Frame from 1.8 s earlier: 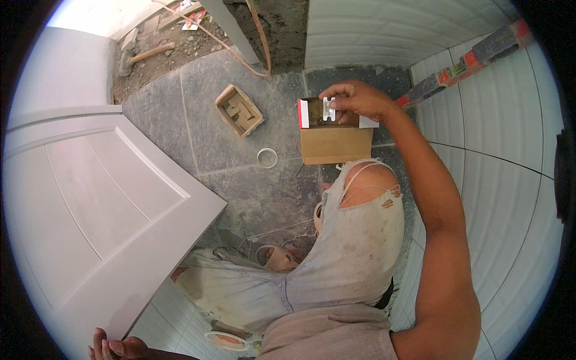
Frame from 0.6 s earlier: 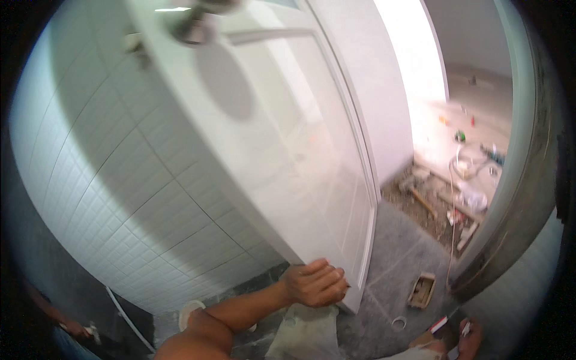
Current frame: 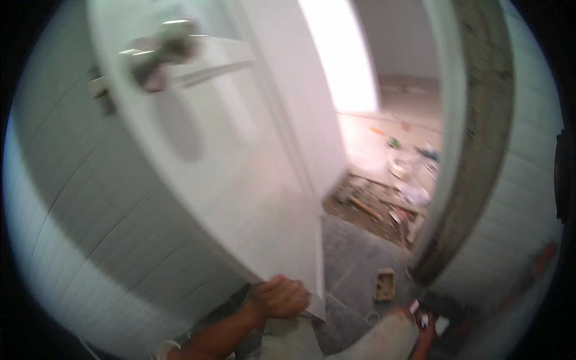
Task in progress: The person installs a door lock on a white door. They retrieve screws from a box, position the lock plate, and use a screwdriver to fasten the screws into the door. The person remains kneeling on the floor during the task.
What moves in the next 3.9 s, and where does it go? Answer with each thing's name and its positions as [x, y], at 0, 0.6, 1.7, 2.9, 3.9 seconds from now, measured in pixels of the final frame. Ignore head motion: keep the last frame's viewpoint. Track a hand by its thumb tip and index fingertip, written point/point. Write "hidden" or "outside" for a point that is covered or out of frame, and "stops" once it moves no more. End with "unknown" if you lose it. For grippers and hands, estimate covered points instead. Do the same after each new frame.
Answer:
white panel door: [234, 148] [303, 224] [295, 229] [264, 82] [264, 82]
left hand: [305, 296]/[299, 294] [277, 287]/[277, 285] [272, 283]/[272, 280] [349, 339]/[360, 342] [365, 322]/[373, 321]
right hand: [433, 309]/[428, 310] [423, 322]/[417, 321] [433, 325]/[435, 320] [346, 351]/[357, 332] outside

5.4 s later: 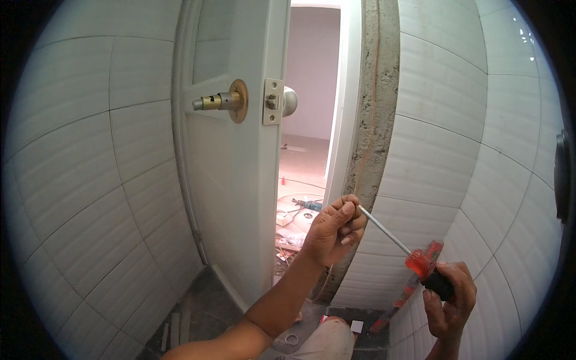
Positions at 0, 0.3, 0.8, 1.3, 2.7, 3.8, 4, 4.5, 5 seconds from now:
screwdriver with red and black handle: [414, 257] [418, 253] [420, 234] [387, 172] [370, 165] [395, 151] [392, 169] [412, 147] [374, 156]
small metal screw: [354, 202] [353, 196] [338, 170] [288, 121] [290, 123] [270, 122] [257, 125] [283, 120] [250, 121]
left hand: [345, 203]/[358, 204] [339, 192]/[350, 192] [324, 174]/[343, 171] [276, 130]/[285, 108] [281, 137]/[307, 121] [284, 125]/[332, 115] [284, 132]/[333, 121] [288, 122]/[341, 121] [283, 129]/[327, 117]
right hand: [430, 295]/[440, 268] [433, 291]/[448, 262] [442, 278]/[457, 244] [425, 224]/[440, 178] [425, 157]/[463, 175] [479, 190]/[503, 148] [478, 258]/[512, 178] [498, 179]/[513, 161] [467, 231]/[476, 174]

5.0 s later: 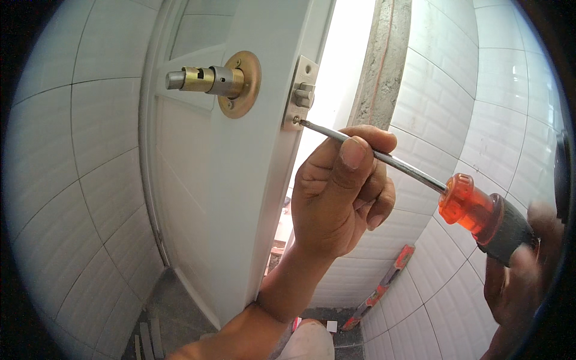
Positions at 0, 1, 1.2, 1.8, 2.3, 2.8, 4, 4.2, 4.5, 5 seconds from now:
screwdriver with red and black handle: [447, 191] [428, 194] [422, 177] [425, 180] [421, 190] [419, 184] [427, 188] [500, 214] [441, 299] [417, 303]
small metal screw: hidden hidden hidden hidden hidden hidden hidden hidden [383, 244] [398, 296]
left hand: [342, 141]/[390, 134] [326, 144]/[372, 136] [330, 145]/[376, 133] [335, 141]/[382, 132] [331, 148]/[377, 139] [344, 146]/[389, 144] [338, 155]/[391, 147] [360, 174]/[377, 173] [386, 234]/[393, 233] [404, 294]/[403, 292]
right hand: [494, 253]/[521, 216] [455, 245]/[485, 192] [459, 233]/[479, 177] [461, 249]/[484, 186] [445, 242]/[475, 196] [440, 250]/[468, 186] [468, 248]/[492, 194] [499, 266]/[518, 226] [438, 313]/[433, 304] [407, 305]/[412, 299]

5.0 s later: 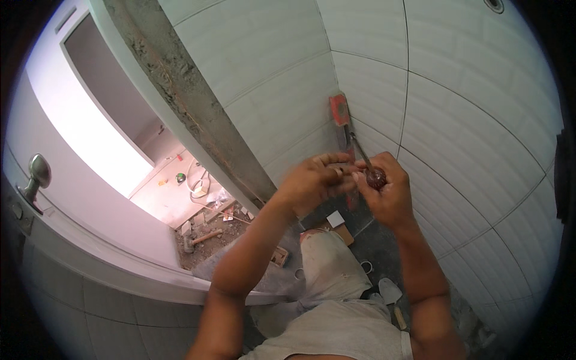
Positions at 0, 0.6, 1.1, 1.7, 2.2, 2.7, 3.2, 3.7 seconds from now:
screwdriver with red and black handle: [372, 169] [368, 182] [374, 150] [287, 87] [112, 117] [99, 126] [25, 115] hidden
small metal screw: [342, 172] hidden hidden hidden [45, 140] [39, 142] [18, 181] [16, 189]
left hand: [343, 169]/[348, 161] [357, 186]/[356, 168] [348, 144]/[355, 151] [137, 85]/[146, 76] [46, 152]/[49, 134] [42, 154]/[43, 133] [23, 186]/[17, 170] [22, 192]/[14, 178]
right hand: [359, 179]/[361, 168] [363, 189]/[368, 185] [363, 148]/[368, 150] [304, 133]/[306, 76] [143, 170]/[134, 67] [132, 174]/[114, 88] unknown

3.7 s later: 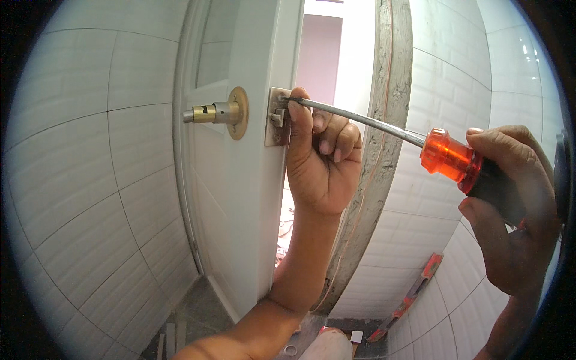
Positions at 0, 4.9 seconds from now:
screwdriver with red and black handle: [428, 145] [441, 135]
left hand: [288, 109]/[296, 91] [289, 86]/[319, 71]
right hand: [486, 210]/[478, 143] [503, 168]/[514, 131]

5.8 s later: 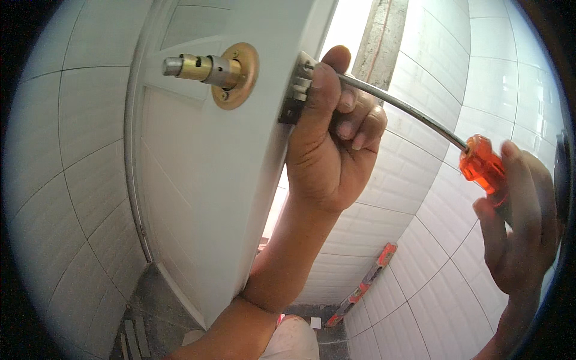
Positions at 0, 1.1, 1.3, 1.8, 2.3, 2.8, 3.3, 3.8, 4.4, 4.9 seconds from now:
screwdriver with red and black handle: [468, 149] [485, 218] [378, 286] hidden hidden hidden hidden [348, 286] [346, 289] [373, 271]
small metal screw: [310, 67] [366, 140] hidden hidden hidden hidden hidden hidden [306, 249] [322, 220]
left hand: [309, 71]/[340, 47] [359, 147]/[366, 151] [340, 251]/[346, 255] [297, 307]/[305, 312] [282, 318]/[290, 320] [268, 319]/[275, 320] [269, 318]/[275, 319] [296, 255]/[300, 254] [297, 242]/[305, 241] [313, 217]/[324, 215]
right hand: [494, 193]/[501, 156] [463, 247]/[476, 228] [369, 290]/[372, 283] [303, 338]/[307, 333] [314, 332]/[312, 333] [289, 327]/[290, 327] [300, 325]/[295, 326] [356, 308]/[354, 288] [359, 306]/[359, 290] [391, 289]/[395, 273]

